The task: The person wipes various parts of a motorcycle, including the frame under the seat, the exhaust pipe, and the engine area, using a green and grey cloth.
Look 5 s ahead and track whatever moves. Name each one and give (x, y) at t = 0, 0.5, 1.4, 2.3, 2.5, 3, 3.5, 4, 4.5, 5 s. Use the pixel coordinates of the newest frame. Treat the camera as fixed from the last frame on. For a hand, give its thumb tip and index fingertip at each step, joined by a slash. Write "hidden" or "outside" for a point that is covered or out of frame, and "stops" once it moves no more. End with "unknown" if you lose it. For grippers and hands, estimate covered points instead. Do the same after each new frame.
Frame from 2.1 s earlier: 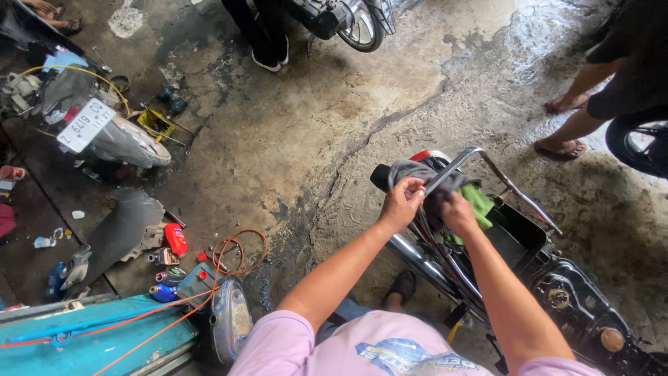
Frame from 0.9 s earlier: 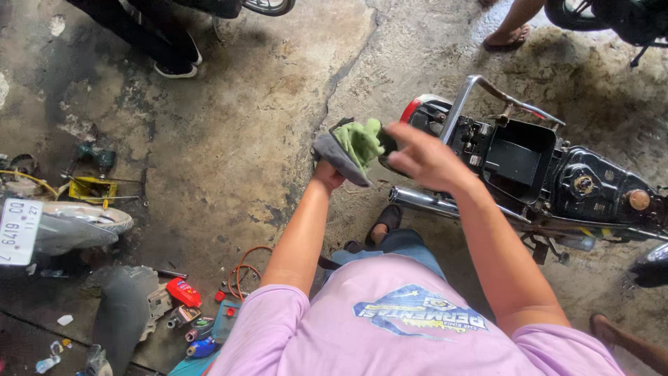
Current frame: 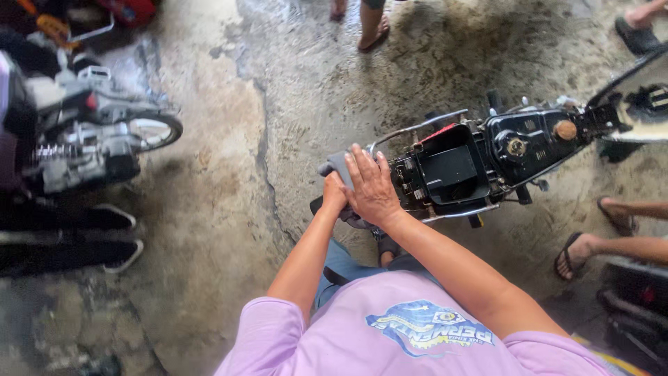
green and grey cloth: (344, 178) (346, 174) (317, 159) (381, 84) (384, 94) (414, 130) (462, 102) (460, 58) (486, 9) (505, 35)
left hand: (351, 176)/(347, 171) (341, 177)/(337, 182) (319, 146)/(311, 152) (371, 109)/(372, 115) (377, 148)/(381, 148) (419, 139)/(414, 132) (459, 121)/(459, 115) (497, 61)/(487, 78) outside/(528, 5) (528, 39)/(520, 58)
right hand: (344, 187)/(350, 155) (347, 179)/(363, 150) (387, 160)/(416, 152) (388, 155)/(418, 158) (401, 157)/(430, 167) (415, 165)/(441, 187) (422, 164)/(444, 186) (435, 126)/(455, 139) (451, 31)/(463, 38) (486, 9)/(501, 43)

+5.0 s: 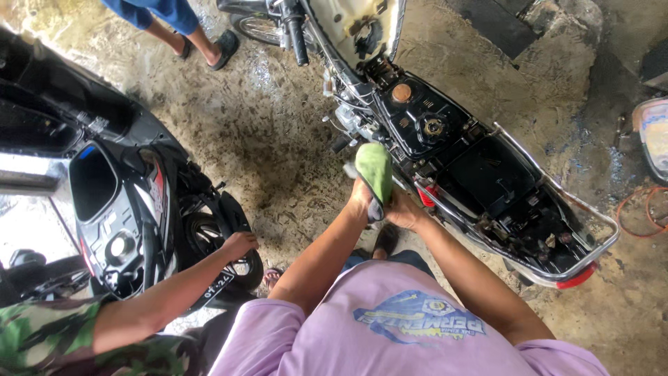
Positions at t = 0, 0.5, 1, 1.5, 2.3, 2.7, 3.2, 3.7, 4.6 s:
green and grey cloth: (373, 178) (356, 132) (408, 157) (467, 218) (437, 225) (408, 203) (394, 186) (435, 219) (454, 170)
left hand: (365, 156)/(381, 155) (348, 104)/(370, 102) (405, 134)/(427, 148) (486, 175)/(504, 195) (411, 169)/(402, 165) (394, 142)/(395, 147) (390, 125)/(389, 135) (420, 225)/(450, 174) (451, 174)/(445, 133)
right hand: (373, 207)/(378, 178) (395, 173)/(409, 161) (425, 187)/(439, 184) (504, 239)/(508, 232) (471, 260)/(484, 257) (429, 264)/(447, 242) (418, 251)/(422, 248) (465, 235)/(462, 224) (453, 192)/(455, 187)

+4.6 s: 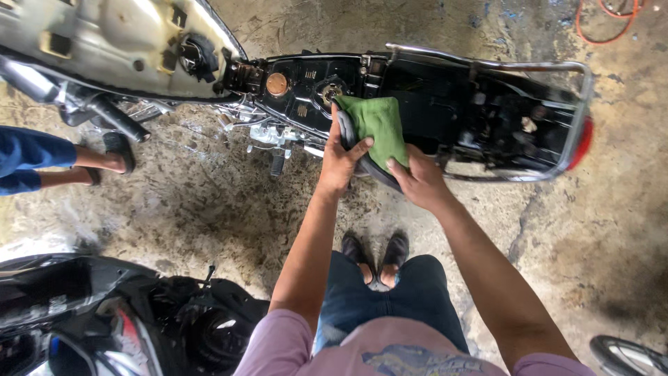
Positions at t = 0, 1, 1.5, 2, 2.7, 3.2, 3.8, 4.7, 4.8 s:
green and grey cloth: (373, 136) (378, 156) (418, 194) (479, 161) (460, 161) (446, 174) (436, 160) (408, 161) (416, 159)
left hand: (371, 143)/(337, 104) (344, 136)/(345, 118) (399, 195)/(407, 182) (423, 205)/(438, 180) (420, 198)/(432, 178) (403, 188)/(411, 173) (370, 170)/(373, 162) (367, 166)/(367, 158) (359, 167)/(359, 160)
right hand: (388, 160)/(389, 150) (383, 169)/(385, 157) (426, 198)/(427, 184) (467, 160)/(479, 153) (454, 161)/(470, 153) (439, 171)/(446, 167) (428, 162)/(428, 161) (404, 163)/(409, 158) (400, 162)/(405, 156)

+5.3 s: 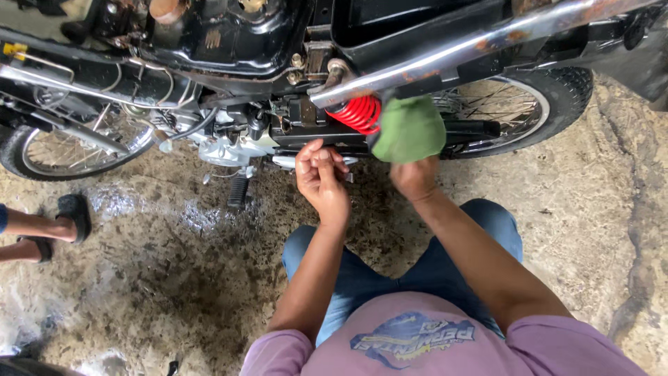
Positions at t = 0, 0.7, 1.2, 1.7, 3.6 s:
green and grey cloth: (408, 128) (425, 116) (468, 112) (464, 112) (343, 155)
left hand: (322, 153)/(320, 144) (361, 149)/(359, 140) (343, 157)/(341, 148) (361, 158)/(362, 149) (367, 160)/(364, 151)
right hand: (391, 139)/(394, 127) (421, 157)/(432, 135) (445, 155)/(462, 133) (462, 146)/(468, 133) (462, 12)/(452, 21)

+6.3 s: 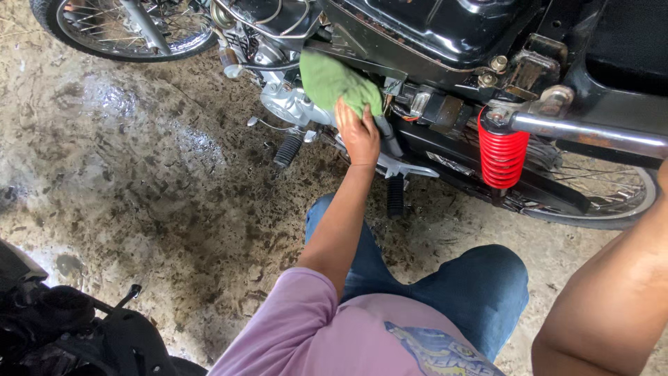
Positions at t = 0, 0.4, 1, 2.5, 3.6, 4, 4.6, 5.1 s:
green and grey cloth: (340, 86) (345, 71) (341, 138) (319, 106) (304, 85) (345, 125) (405, 143) (384, 57)
left hand: (365, 99)/(351, 91) (356, 83)/(339, 73) (338, 152)/(349, 144) (320, 127)/(317, 115) (318, 120)/(316, 113) (383, 134)/(377, 132) (427, 161)/(426, 157) (415, 111)/(414, 107)

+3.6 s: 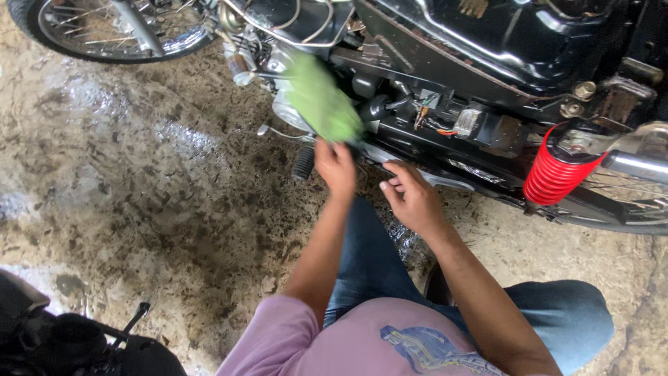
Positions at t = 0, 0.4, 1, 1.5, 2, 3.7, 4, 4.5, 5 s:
green and grey cloth: (322, 100) (367, 142) (429, 157) (426, 79) (426, 98) outside (466, 9) (499, 18) (449, 9)
left hand: (338, 138)/(335, 130) (408, 150)/(401, 148) (453, 176)/(452, 171) (459, 136)/(459, 133) (425, 75)/(425, 77) outside (485, 49)/(485, 19) (510, 76)/(513, 59) (480, 62)/(482, 42)
right hand: (383, 184)/(387, 164) (421, 172)/(424, 154) (424, 181)/(426, 165) (436, 191)/(470, 163) (435, 191)/(460, 160) (434, 204)/(452, 180) (516, 118)/(537, 87) (577, 97)/(619, 90) (594, 127)/(627, 135)

